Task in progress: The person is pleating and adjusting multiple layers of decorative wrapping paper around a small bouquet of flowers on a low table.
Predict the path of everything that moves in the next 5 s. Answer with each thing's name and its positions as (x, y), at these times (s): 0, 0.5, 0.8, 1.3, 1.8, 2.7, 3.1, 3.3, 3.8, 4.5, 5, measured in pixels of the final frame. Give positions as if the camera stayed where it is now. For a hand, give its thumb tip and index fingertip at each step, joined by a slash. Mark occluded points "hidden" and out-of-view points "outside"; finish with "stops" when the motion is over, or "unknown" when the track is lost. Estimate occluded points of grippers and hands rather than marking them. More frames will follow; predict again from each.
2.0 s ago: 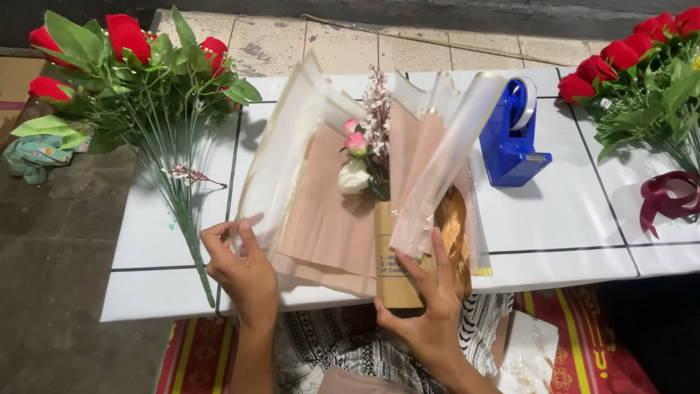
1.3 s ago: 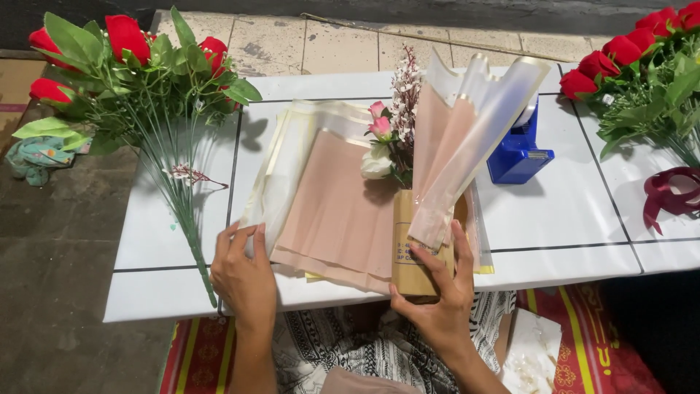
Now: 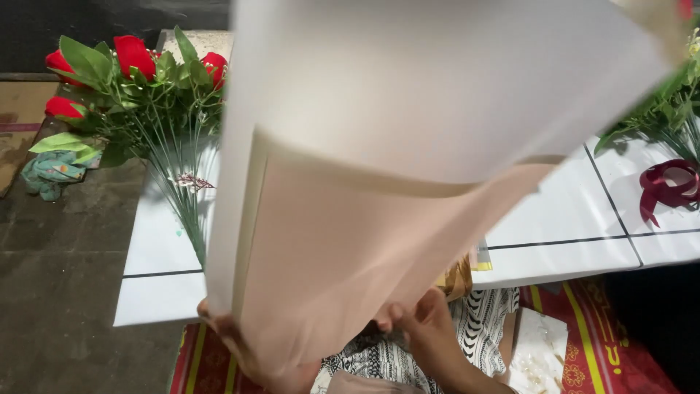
layered pink and translucent white gold-edged wrapping paper: (388, 170) (362, 181) (376, 197) (329, 200) (326, 198) (342, 203) (367, 209) (367, 208) (357, 220) (360, 217) (355, 227)
left hand: (307, 298)/(229, 301) (334, 277)/(324, 252) (338, 286)/(333, 259) (353, 285)/(344, 268) (343, 294)/(331, 319) (344, 315)/(318, 273) (349, 304)/(351, 289) (340, 299)/(342, 273) (324, 294)/(329, 279) (368, 302)/(365, 292) (377, 315)/(370, 297)
right hand: (398, 308)/(401, 293) (424, 271)/(439, 246) (448, 281)/(439, 264) (403, 313)/(388, 307) (416, 301)/(414, 291) (430, 289)/(421, 279) (433, 287)/(414, 291) (441, 296)/(437, 284) (433, 293)/(410, 285) (426, 301)/(406, 295) (417, 312)/(409, 283)

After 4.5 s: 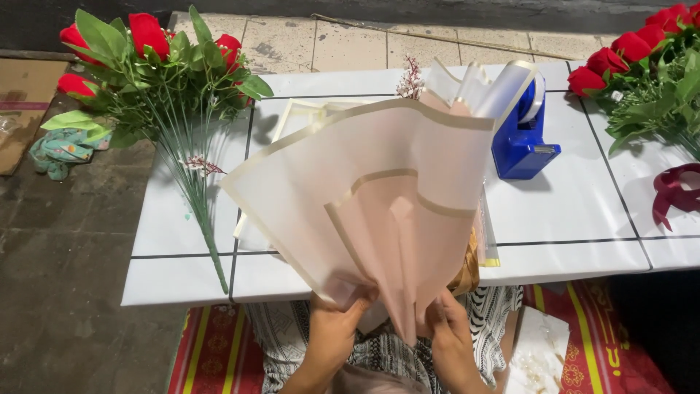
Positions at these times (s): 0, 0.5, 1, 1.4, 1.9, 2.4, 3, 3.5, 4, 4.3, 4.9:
layered pink and translucent white gold-edged wrapping paper: (370, 210) (365, 220) (340, 210) (345, 216) (333, 217) (337, 222) (333, 246) (345, 228) (346, 229) (346, 229) (361, 209)
left hand: (376, 295)/(373, 286) (385, 308)/(378, 290) (371, 298)/(366, 277) (374, 302)/(370, 279) (371, 291)/(361, 265) (250, 250)/(231, 216) (274, 226)/(266, 196) (267, 227)/(246, 173) (312, 240)/(266, 142) (317, 239)/(279, 143) (220, 200)/(185, 140)
right hand: (435, 297)/(414, 290) (424, 307)/(417, 278) (424, 302)/(409, 291) (403, 304)/(399, 284) (390, 321)/(396, 282) (450, 298)/(449, 264) (447, 302)/(440, 268) (455, 292)/(451, 260) (451, 290)/(449, 260) (450, 287)/(446, 265) (456, 281)/(457, 262)

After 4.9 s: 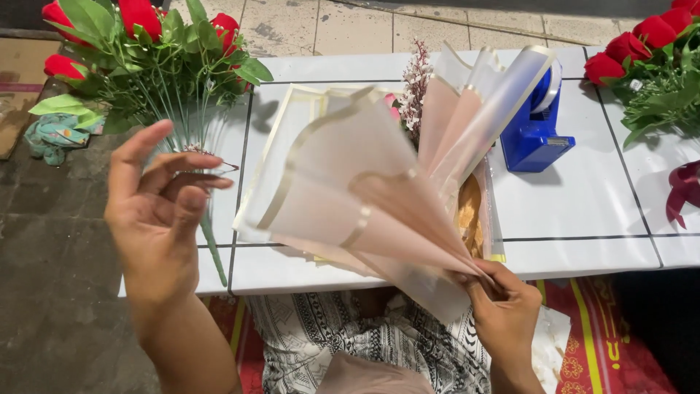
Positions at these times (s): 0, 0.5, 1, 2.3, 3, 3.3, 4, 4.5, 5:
layered pink and translucent white gold-edged wrapping paper: (364, 202) (363, 166) (343, 167) (400, 124) (373, 155) (397, 143) (388, 153) (397, 145) (372, 139)
small partly wrapped bouquet with cardboard base: (446, 153) (446, 153) (446, 153) (446, 153) (442, 163) (454, 164) (456, 172) stops
left hand: (213, 196)/(175, 131) (399, 267)/(390, 252) (382, 260)/(378, 255) (434, 232)/(383, 191) (430, 295)/(367, 233) (434, 298)/(372, 229) (439, 302)/(411, 224) (436, 304)/(416, 211) (410, 254)/(373, 203)
right hand: (462, 278)/(464, 259) (417, 270)/(433, 240) (402, 283)/(431, 249) (450, 203)/(446, 179) (433, 230)/(421, 200) (434, 226)/(430, 198) (429, 229)/(417, 207) (430, 232)/(424, 205) (414, 263)/(415, 243)

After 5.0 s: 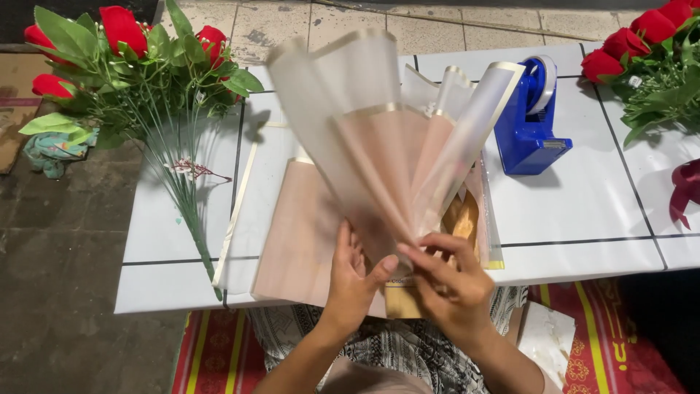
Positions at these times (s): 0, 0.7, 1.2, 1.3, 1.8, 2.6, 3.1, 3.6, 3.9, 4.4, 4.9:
layered pink and translucent white gold-edged wrapping paper: (359, 148) (380, 207) (377, 215) (382, 216) (367, 217) (381, 223) (404, 220) (412, 217) (412, 218) (413, 212) (427, 214)
left hand: (398, 264)/(362, 212) (409, 296)/(413, 289) (390, 291)/(395, 290) (398, 297)/(399, 292) (407, 312)/(404, 303) (391, 305)/(375, 295) (377, 304)/(384, 284) (353, 290)/(350, 256) (371, 285)/(360, 262) (382, 286)/(364, 278) (372, 293)/(381, 249)
right hand: (405, 271)/(405, 252) (413, 296)/(427, 278) (438, 270)/(431, 292) (434, 273)/(427, 286) (417, 292)/(414, 266) (402, 289)/(413, 245) (432, 279)/(453, 232) (470, 272)/(484, 226) (462, 278)/(477, 230) (446, 275)/(467, 231) (441, 272)/(461, 230)

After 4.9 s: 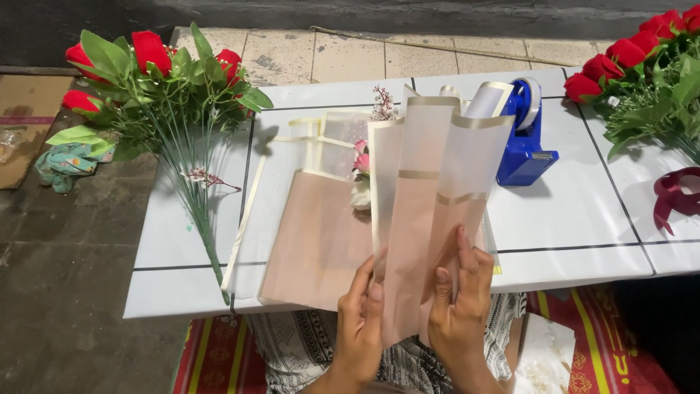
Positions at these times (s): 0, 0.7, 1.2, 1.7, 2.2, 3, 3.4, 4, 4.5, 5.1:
layered pink and translucent white gold-edged wrapping paper: (429, 213) (426, 214) (419, 209) (389, 197) (367, 203) (368, 183) (386, 163) (374, 148) (385, 148) (392, 145)
small partly wrapped bouquet with cardboard base: (421, 175) (421, 175) (421, 175) (421, 175) (421, 175) (421, 175) (421, 175) (435, 181) stops
left hand: (378, 286)/(385, 248) (397, 296)/(376, 258) (417, 308)/(370, 271) (397, 298)/(338, 261) (394, 296)/(317, 261) (406, 254)/(362, 211) (413, 226)/(365, 173) (390, 203)/(333, 162) (401, 205)/(383, 166) (404, 198)/(390, 163)
right hand: (442, 268)/(460, 229) (442, 270)/(462, 229) (441, 271)/(464, 232) (403, 285)/(429, 241) (403, 298)/(404, 303) (401, 272)/(414, 262) (417, 246)/(414, 219) (393, 234)/(403, 196) (386, 279)/(429, 215) (399, 267)/(411, 221)

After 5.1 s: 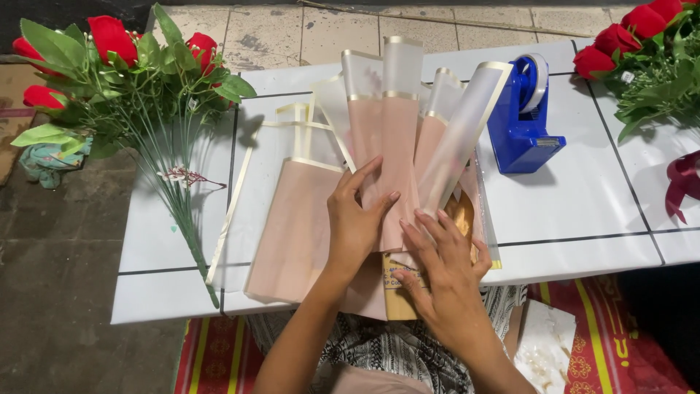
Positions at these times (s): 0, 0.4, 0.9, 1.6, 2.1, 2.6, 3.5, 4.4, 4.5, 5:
layered pink and translucent white gold-edged wrapping paper: (381, 142) (377, 143) (375, 140) (380, 147) (381, 144) (383, 148) (389, 148) (378, 154) (386, 145) (416, 134)
small partly wrapped bouquet with cardboard base: (427, 184) (427, 184) (427, 184) (427, 184) (427, 184) (427, 184) (427, 184) (426, 191) (420, 200) (420, 200)
left hand: (396, 198)/(380, 162) (392, 198)/(377, 161) (412, 164)/(395, 111) (399, 168)/(409, 133) (381, 190)/(381, 165) (381, 248)/(377, 210) (395, 247)/(365, 206) (374, 236)/(376, 228) (376, 235)/(376, 230) (396, 254)/(380, 211)
right hand: (392, 274)/(404, 224) (387, 278)/(397, 230) (383, 279)/(399, 231) (382, 280)/(396, 231) (381, 280)/(398, 231) (393, 274)/(400, 234) (400, 274)/(412, 232) (401, 278)/(405, 244) (405, 268)/(404, 247) (414, 239)/(430, 230)

